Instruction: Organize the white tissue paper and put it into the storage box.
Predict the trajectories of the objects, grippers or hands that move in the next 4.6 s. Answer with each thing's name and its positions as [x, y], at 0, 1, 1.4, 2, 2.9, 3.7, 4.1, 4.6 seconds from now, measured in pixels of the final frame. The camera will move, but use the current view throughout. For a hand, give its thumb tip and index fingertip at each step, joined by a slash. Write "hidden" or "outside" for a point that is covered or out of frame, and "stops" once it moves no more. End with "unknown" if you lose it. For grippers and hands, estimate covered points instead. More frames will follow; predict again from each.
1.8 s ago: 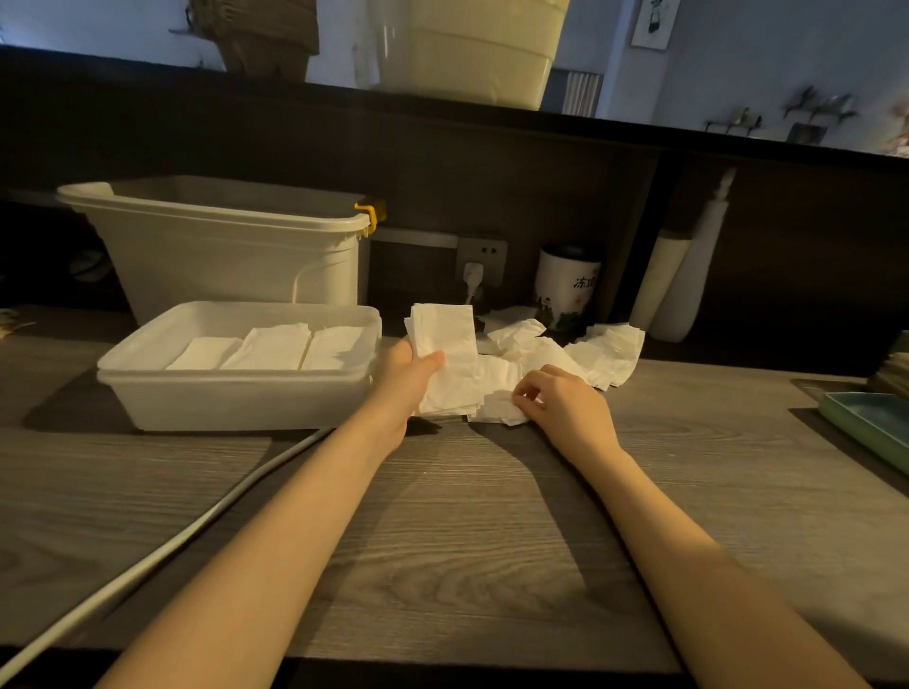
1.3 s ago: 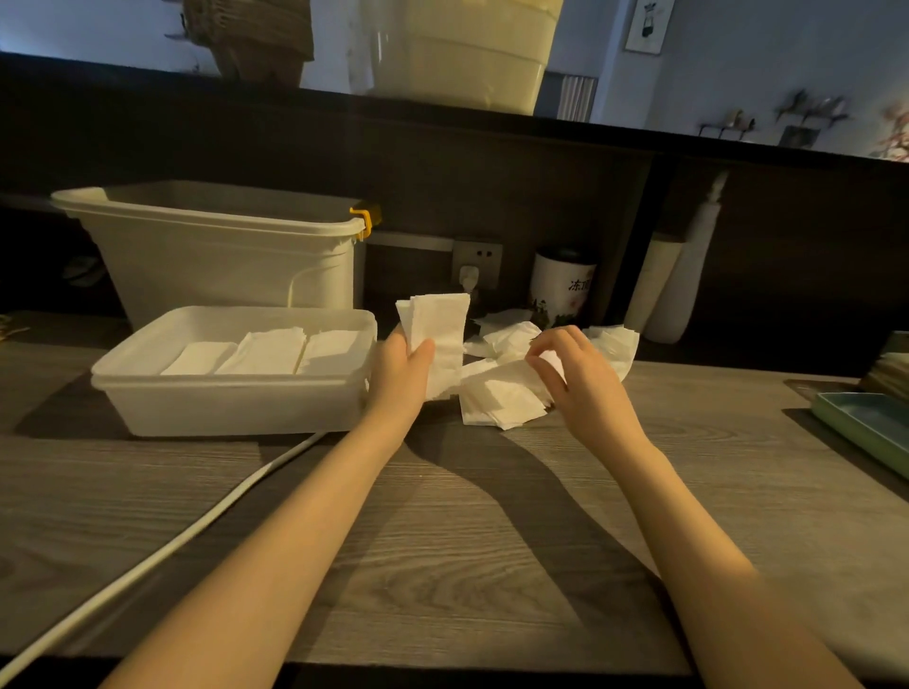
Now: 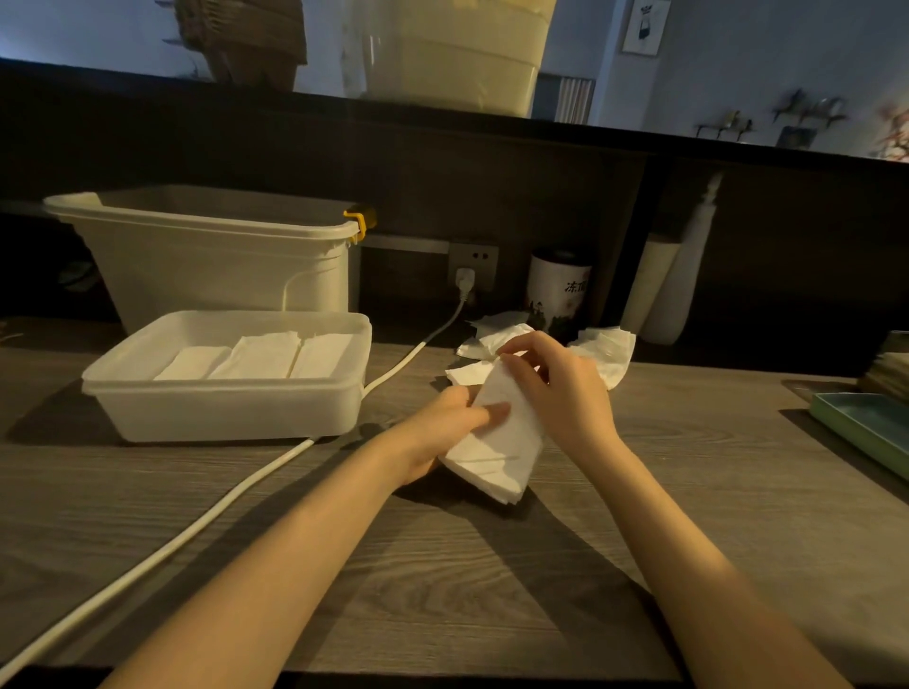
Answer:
stack of folded white tissues: [493, 448] [443, 378] [437, 372] [435, 360] [432, 360] [428, 363] [454, 401] [479, 409]
white tissue sheet: hidden [493, 392] [527, 374] [528, 369] [488, 426] [501, 396] [501, 379] [487, 388]
left hand: [511, 399]/[511, 402] [428, 359]/[420, 348] [422, 354]/[411, 341] [422, 344]/[410, 326] [414, 343]/[410, 328] [410, 346]/[407, 332] [453, 372]/[454, 369] [484, 385]/[475, 371]
right hand: [507, 351]/[502, 340] [502, 394]/[506, 395] [555, 339]/[550, 349] [562, 333]/[556, 337] [491, 408]/[505, 391] [513, 366]/[521, 370] [508, 354]/[524, 330] [493, 362]/[512, 342]

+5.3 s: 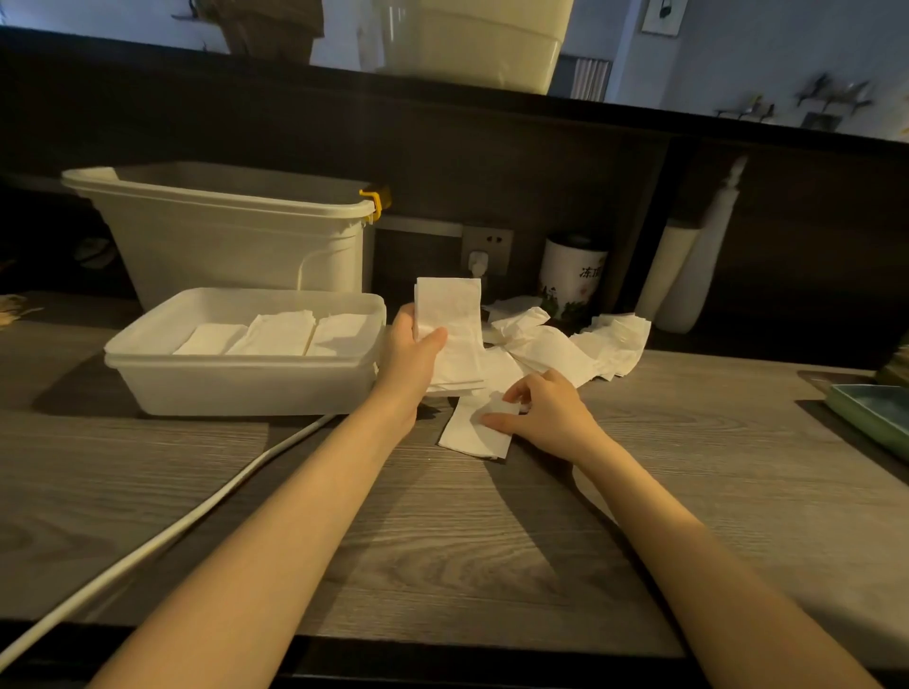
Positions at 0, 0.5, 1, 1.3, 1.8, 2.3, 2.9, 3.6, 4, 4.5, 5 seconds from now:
stack of folded white tissues: [452, 335] [443, 337] [479, 394] [494, 392] [455, 350] [452, 350] [451, 361] [464, 371] [462, 370] [462, 371] [473, 389]
white tissue sheet: [480, 422] [506, 401] [510, 367] [503, 378] hidden hidden hidden hidden hidden hidden hidden
white tissue sheet: hidden hidden hidden hidden [503, 383] [518, 392] [528, 387] [525, 346] [549, 379] [581, 333] [492, 351]
white tissue sheet: hidden hidden hidden hidden hidden hidden hidden hidden [553, 419] [587, 405] [587, 405]
left hand: [440, 323]/[425, 298] [432, 326]/[417, 302] [473, 352]/[479, 356] [504, 368]/[495, 356] [447, 334]/[429, 317] [445, 334]/[428, 320] [442, 346]/[425, 337] [452, 358]/[443, 350] [446, 356]/[437, 348] [447, 355]/[436, 346] [451, 334]/[475, 343]
right hand: [475, 416]/[504, 399] [514, 376]/[526, 350] [514, 349]/[543, 304] [507, 353]/[538, 313] [514, 379]/[538, 370] [528, 401]/[540, 378] [547, 353]/[552, 349] [547, 330]/[551, 308] [579, 366]/[578, 384] [614, 312]/[601, 343] [517, 339]/[520, 310]

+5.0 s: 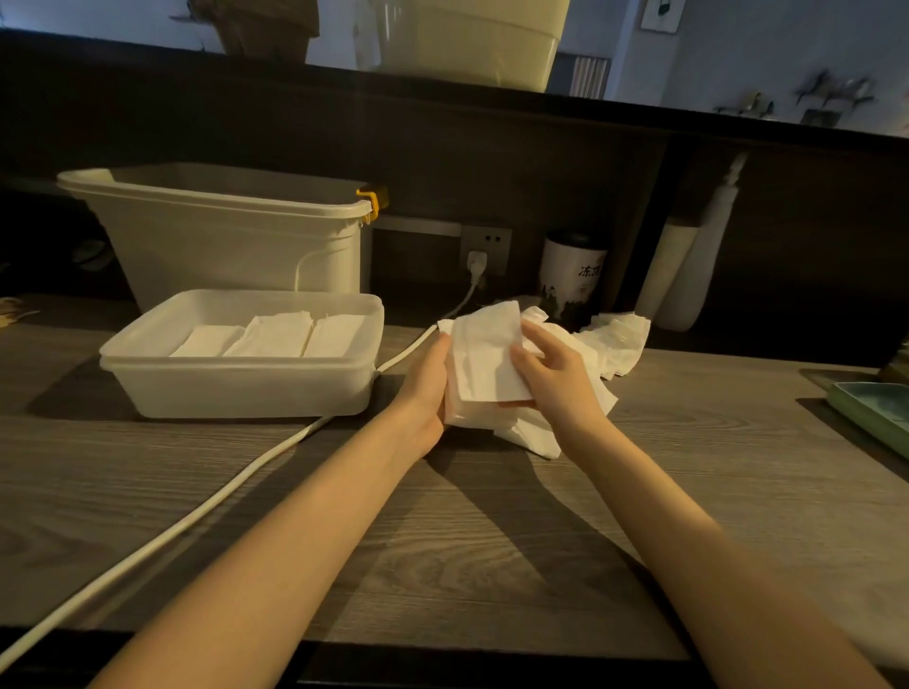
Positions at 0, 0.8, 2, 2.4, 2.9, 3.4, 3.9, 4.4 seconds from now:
stack of folded white tissues: [472, 389] [462, 359] [504, 414] [465, 359] [451, 359] [477, 381] [490, 390] [499, 391]
white tissue sheet: [601, 398] [567, 416] [522, 396] hidden hidden hidden hidden hidden
white tissue sheet: [533, 435] [533, 435] [533, 435] [536, 422] [530, 403] [516, 359] [508, 372] [517, 371]
left hand: [449, 334]/[474, 343] [460, 361]/[440, 344] [508, 348]/[519, 367] [458, 337]/[446, 329] [439, 338]/[425, 333] [478, 352]/[467, 338] [482, 335]/[485, 340] [516, 389]/[498, 353]
right hand: [516, 339]/[518, 310] [541, 396]/[553, 394] [528, 332]/[528, 333] [534, 366]/[541, 370] [522, 372]/[531, 379] [501, 359]/[515, 322] [485, 377]/[510, 324] [498, 360]/[524, 319]

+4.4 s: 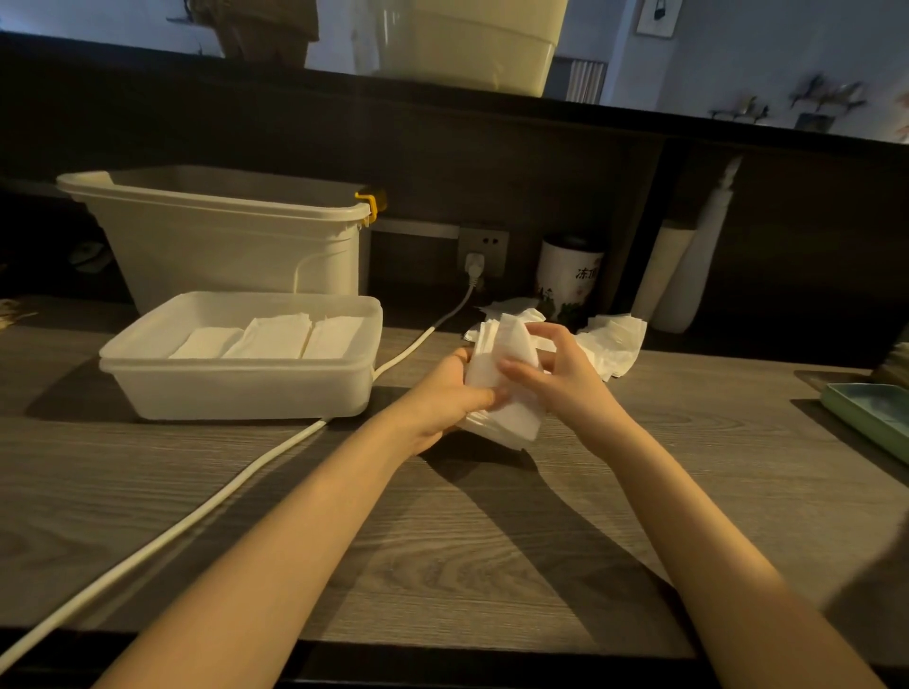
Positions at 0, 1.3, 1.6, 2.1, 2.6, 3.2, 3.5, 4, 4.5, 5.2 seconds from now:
stack of folded white tissues: [497, 392] [459, 350] [453, 350] [452, 353] [446, 349] [445, 354] [444, 356] [471, 370] [487, 373] [453, 352]
white tissue sheet: hidden [516, 330] [516, 330] [519, 328] [514, 375] [519, 392] [520, 393] [535, 328] [497, 350] [468, 347]
left hand: [515, 390]/[497, 354] [450, 334]/[439, 323] [444, 334]/[433, 325] [440, 336]/[432, 331] [434, 333]/[425, 328] [434, 338]/[425, 336] [433, 337]/[423, 335] [460, 362]/[454, 350] [461, 335]/[490, 341] [445, 334]/[420, 330]
right hand: [496, 362]/[522, 321] [544, 332]/[552, 314] [505, 335]/[527, 293] [526, 312]/[525, 309] [535, 360]/[533, 361] [516, 394]/[551, 356] [523, 391]/[544, 356] [538, 332]/[559, 313] [496, 355]/[513, 332] [502, 347]/[531, 338]

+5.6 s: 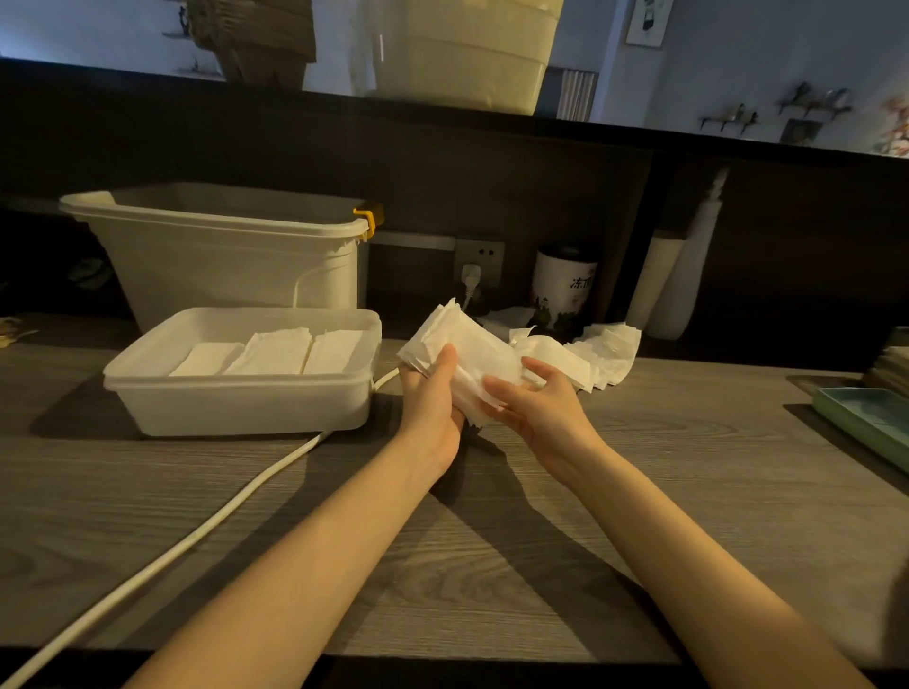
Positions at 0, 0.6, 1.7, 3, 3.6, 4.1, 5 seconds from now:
stack of folded white tissues: [460, 362] [465, 367] [508, 410] [250, 326] [205, 322] [190, 350] [200, 354]
left hand: [452, 350]/[427, 343] [447, 345]/[442, 360] [503, 412]/[502, 375] [209, 282]/[230, 296] [107, 302]/[126, 311] [116, 305]/[133, 311] [112, 308]/[131, 308]
right hand: [479, 379]/[518, 354] [481, 376]/[500, 373] [512, 400]/[516, 366] [240, 305]/[268, 331] [208, 313]/[237, 327] [199, 345]/[235, 324] [236, 376]/[249, 321]

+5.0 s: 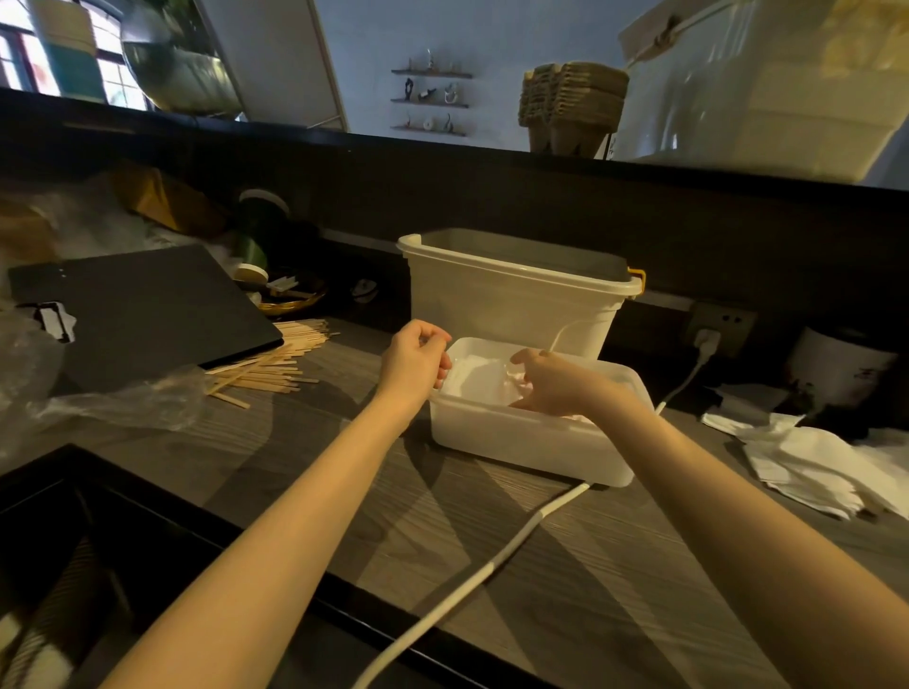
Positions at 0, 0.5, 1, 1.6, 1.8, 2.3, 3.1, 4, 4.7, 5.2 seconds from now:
white tissue sheet: hidden hidden [873, 468] [800, 450] [791, 449] [858, 436] [781, 474] [765, 441] [817, 476] [795, 480]
left hand: [438, 333]/[449, 335] [530, 325]/[542, 345] [757, 376]/[783, 402] [753, 410]/[779, 432] [750, 411]/[776, 431] [749, 412]/[748, 407] [760, 432]/[742, 426] [746, 421]/[724, 420] [796, 454]/[785, 447] [777, 464]/[764, 452]
right hand: [503, 406]/[512, 357] [566, 348]/[561, 345] [841, 399]/[822, 405] [802, 452]/[809, 425] [811, 447]/[805, 450] [907, 402]/[848, 418] [806, 448]/[818, 430] [836, 445]/[844, 436] [833, 447]/[872, 434] [847, 452]/[856, 437]

